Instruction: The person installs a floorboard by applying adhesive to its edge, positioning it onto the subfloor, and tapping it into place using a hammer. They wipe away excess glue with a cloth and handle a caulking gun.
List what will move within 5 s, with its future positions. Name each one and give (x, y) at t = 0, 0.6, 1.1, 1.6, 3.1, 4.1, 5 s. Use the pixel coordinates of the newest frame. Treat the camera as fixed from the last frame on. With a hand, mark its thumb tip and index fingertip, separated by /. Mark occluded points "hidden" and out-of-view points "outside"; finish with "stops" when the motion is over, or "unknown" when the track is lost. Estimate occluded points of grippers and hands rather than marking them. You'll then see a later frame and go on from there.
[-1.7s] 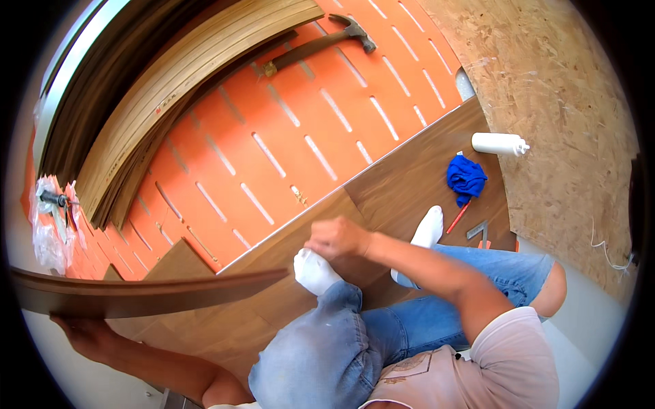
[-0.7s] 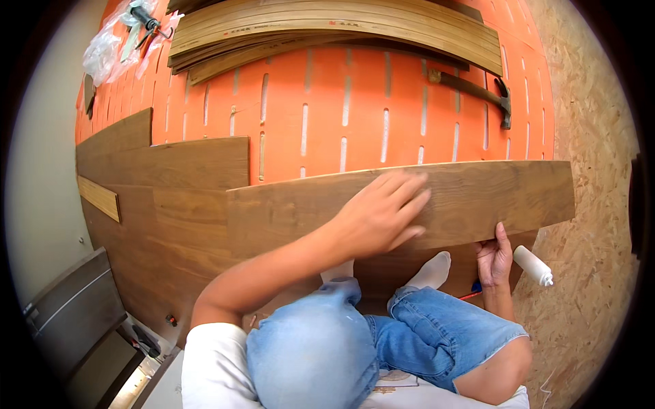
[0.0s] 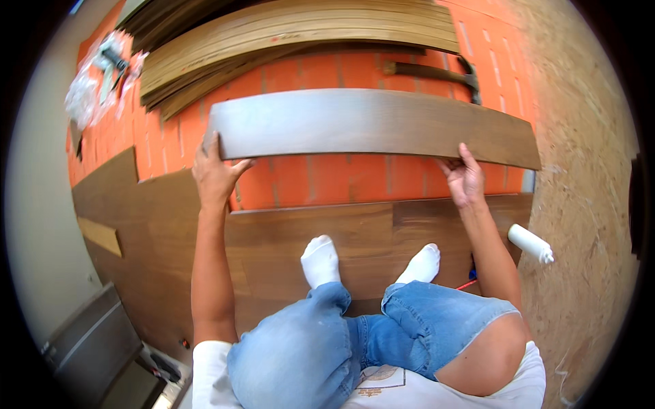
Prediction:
long dark brown floorboard: (377, 122) (392, 84) (390, 85) (399, 86) stops
left hand: (251, 161)/(217, 133) (270, 128)/(240, 105) (277, 126)/(246, 105) (269, 200)/(262, 189) (139, 172)/(135, 171) (142, 174)/(137, 174) (130, 156)/(132, 155)
right hand: (464, 145)/(456, 140) (467, 103)/(461, 100) (464, 104)/(454, 112) (456, 139)/(448, 143) (118, 100)/(122, 103) (116, 60)/(118, 56) unknown

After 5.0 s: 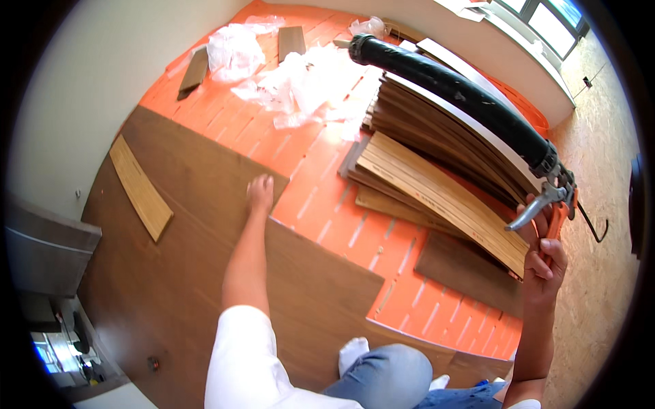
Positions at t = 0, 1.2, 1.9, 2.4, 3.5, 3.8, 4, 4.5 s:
black caulking gun with orange handle: (496, 118) (495, 372) (500, 374) (497, 378) (493, 395) (496, 397) (500, 398) (501, 393)
left hand: (268, 178)/(264, 176) (474, 352)/(474, 358) (480, 348)/(478, 354) (477, 358)/(473, 364) (488, 373)/(482, 381) (488, 376)/(482, 386) (493, 375)/(487, 386) (496, 371)/(489, 381)
right hand: (543, 242)/(541, 197) outside outside outside outside outside outside outside

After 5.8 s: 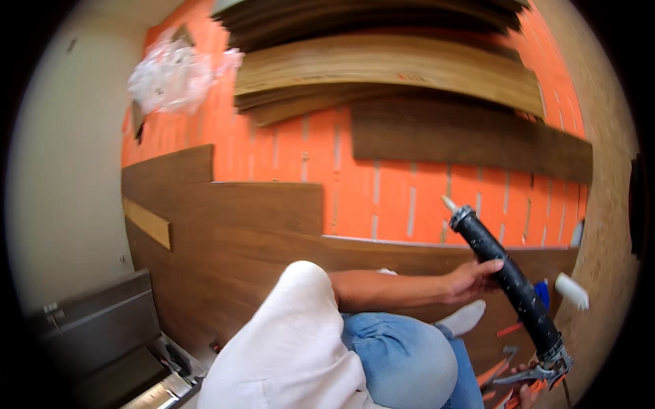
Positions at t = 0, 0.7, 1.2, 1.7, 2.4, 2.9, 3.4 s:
black caulking gun with orange handle: (517, 289) (175, 86) (171, 84) (179, 100) stops
left hand: (497, 261)/(505, 264) (248, 207)/(243, 205) (256, 215)/(251, 214) (256, 219)/(251, 216) (249, 221)/(246, 219) (237, 214)/(233, 213) (342, 136)/(335, 125)
right hand: (529, 377)/(533, 353) (276, 102)/(275, 78) (194, 92)/(195, 88) (202, 105)/(204, 105) (247, 132)/(252, 131) (522, 173)/(527, 174) (559, 174)/(556, 176)

